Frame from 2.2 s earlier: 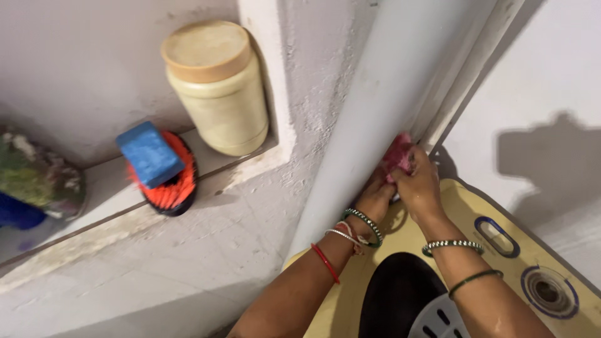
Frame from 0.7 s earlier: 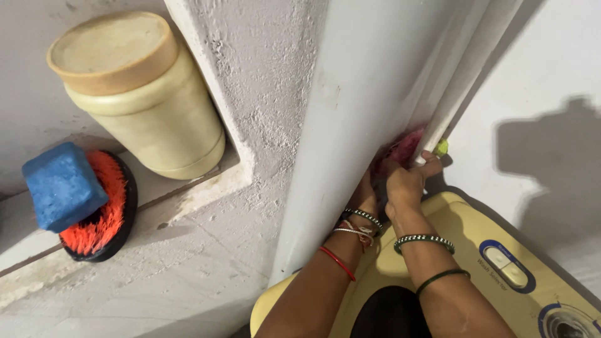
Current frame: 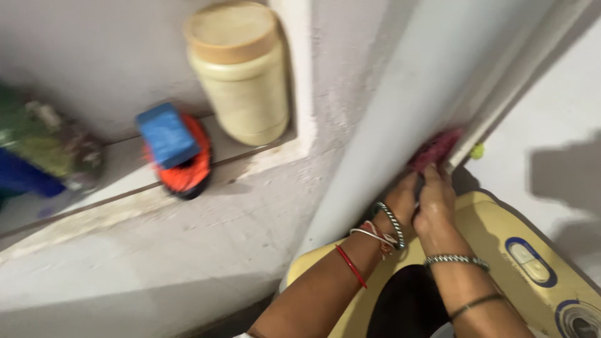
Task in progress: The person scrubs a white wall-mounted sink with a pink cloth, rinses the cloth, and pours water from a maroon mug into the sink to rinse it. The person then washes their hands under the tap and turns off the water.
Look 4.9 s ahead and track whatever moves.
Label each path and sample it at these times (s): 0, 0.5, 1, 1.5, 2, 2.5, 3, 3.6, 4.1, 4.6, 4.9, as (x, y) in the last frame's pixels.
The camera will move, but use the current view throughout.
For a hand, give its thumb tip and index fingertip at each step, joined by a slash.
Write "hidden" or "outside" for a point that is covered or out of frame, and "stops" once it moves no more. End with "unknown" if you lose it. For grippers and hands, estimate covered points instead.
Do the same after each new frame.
left hand: (415, 167)/(428, 167) (308, 231)/(330, 207) outside outside outside outside outside outside outside outside outside
right hand: (432, 164)/(433, 158) (329, 209)/(314, 196) outside outside outside outside unknown

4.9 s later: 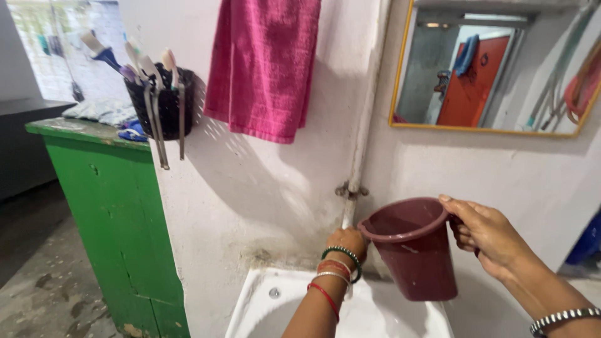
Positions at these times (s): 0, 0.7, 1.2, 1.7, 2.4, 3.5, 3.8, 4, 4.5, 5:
maroon plastic mug: (414, 248) (422, 267) (415, 256) (414, 247) (417, 238) (406, 232) (407, 234) (406, 231) (411, 230) (412, 228)
left hand: (358, 246)/(358, 242) (366, 240)/(364, 241) (360, 236)/(357, 237) (364, 241)/(357, 238) (365, 243)/(360, 241) (360, 268)/(345, 264) (366, 269)/(356, 273) (362, 271)/(334, 248) (357, 232)/(353, 236) (361, 241)/(358, 242)
right hand: (447, 199)/(448, 218) (457, 217)/(449, 234) (440, 204)/(440, 225) (435, 193)/(445, 216) (429, 180)/(436, 204) (422, 176)/(429, 199) (421, 174)/(429, 200) (422, 173)/(427, 199) (419, 171)/(432, 196) (415, 169)/(428, 193)

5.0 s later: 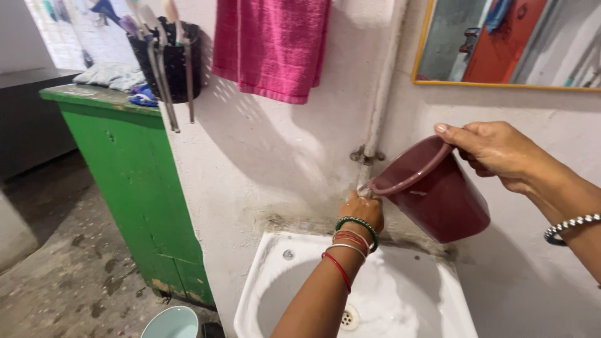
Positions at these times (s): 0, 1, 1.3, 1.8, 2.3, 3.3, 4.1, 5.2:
maroon plastic mug: (434, 190) (435, 200) (439, 200) (438, 207) (400, 218) (344, 167) (422, 212) (490, 227)
left hand: (377, 204)/(374, 206) (376, 201)/(371, 202) (378, 210)/(376, 208) (386, 225)/(387, 206) (408, 246)/(371, 184) (349, 210)/(318, 129) (410, 242)/(400, 210) (408, 224)/(400, 225)
right hand: (440, 128)/(453, 154) (449, 134)/(465, 162) (447, 136)/(457, 164) (456, 145)/(467, 174) (452, 176)/(464, 203) (352, 195)/(352, 200) (465, 170)/(455, 188) (476, 179)/(496, 192)

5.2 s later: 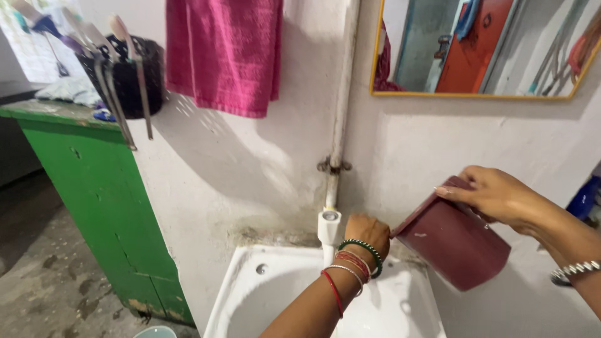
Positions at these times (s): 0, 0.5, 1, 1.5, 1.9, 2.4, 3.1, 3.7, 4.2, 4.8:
maroon plastic mug: (453, 237) (446, 213) (484, 260) (487, 279) (462, 246) (478, 301) outside outside outside outside
left hand: (381, 236)/(374, 237) (399, 220)/(401, 224) (429, 282)/(432, 271) (416, 260)/(417, 264) (394, 236)/(403, 248) (441, 281)/(431, 273) outside outside outside outside
right hand: (437, 190)/(457, 201) (461, 176)/(472, 186) (468, 221)/(490, 223) (488, 240)/(500, 249) (467, 213)/(479, 213) (503, 306)/(514, 285) outside outside outside outside

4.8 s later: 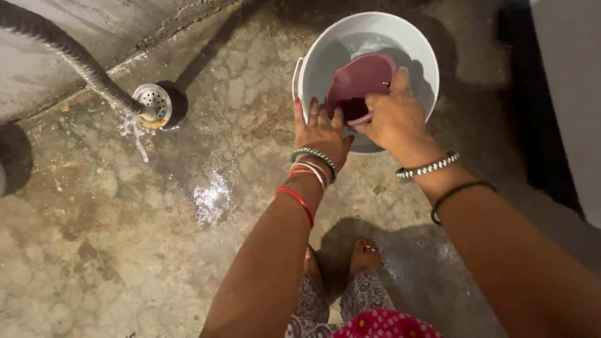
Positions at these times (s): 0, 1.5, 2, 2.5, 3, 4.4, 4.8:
maroon plastic mug: (361, 86) (396, 119) hidden hidden hidden hidden hidden
left hand: (350, 139)/(335, 110) (350, 154)/(316, 77) unknown
right hand: (358, 131)/(370, 110) (388, 207)/(405, 195) unknown

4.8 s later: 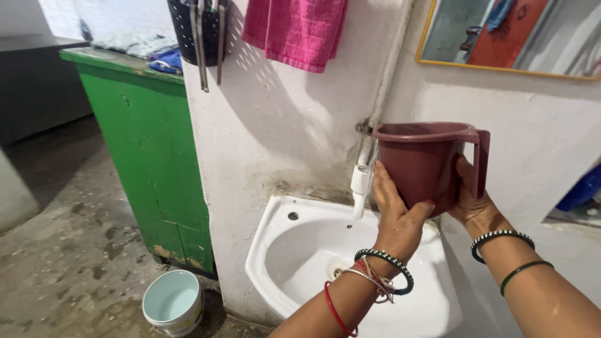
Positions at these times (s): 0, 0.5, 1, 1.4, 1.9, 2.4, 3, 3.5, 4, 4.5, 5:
maroon plastic mug: (424, 167) (421, 170) (426, 169) (437, 176) (428, 189) (433, 185) (416, 185) (425, 170) stops
left hand: (430, 203)/(376, 162) (429, 206)/(377, 166) (428, 188)/(387, 157) (459, 205)/(405, 167) (455, 218)/(395, 195) (448, 208)/(401, 187) (428, 207)/(388, 189) (401, 183)/(388, 172) (406, 185)/(388, 174) (418, 189)/(390, 174) (428, 188)/(388, 170)
right hand: (461, 158)/(430, 144) (454, 159)/(424, 150) (459, 156)/(429, 151) (474, 171)/(439, 157) (462, 211)/(439, 183) (457, 195)/(445, 174) (431, 208)/(432, 164) (430, 184)/(433, 150) (434, 183)/(437, 144) (433, 181)/(439, 143) (432, 180)/(443, 142)

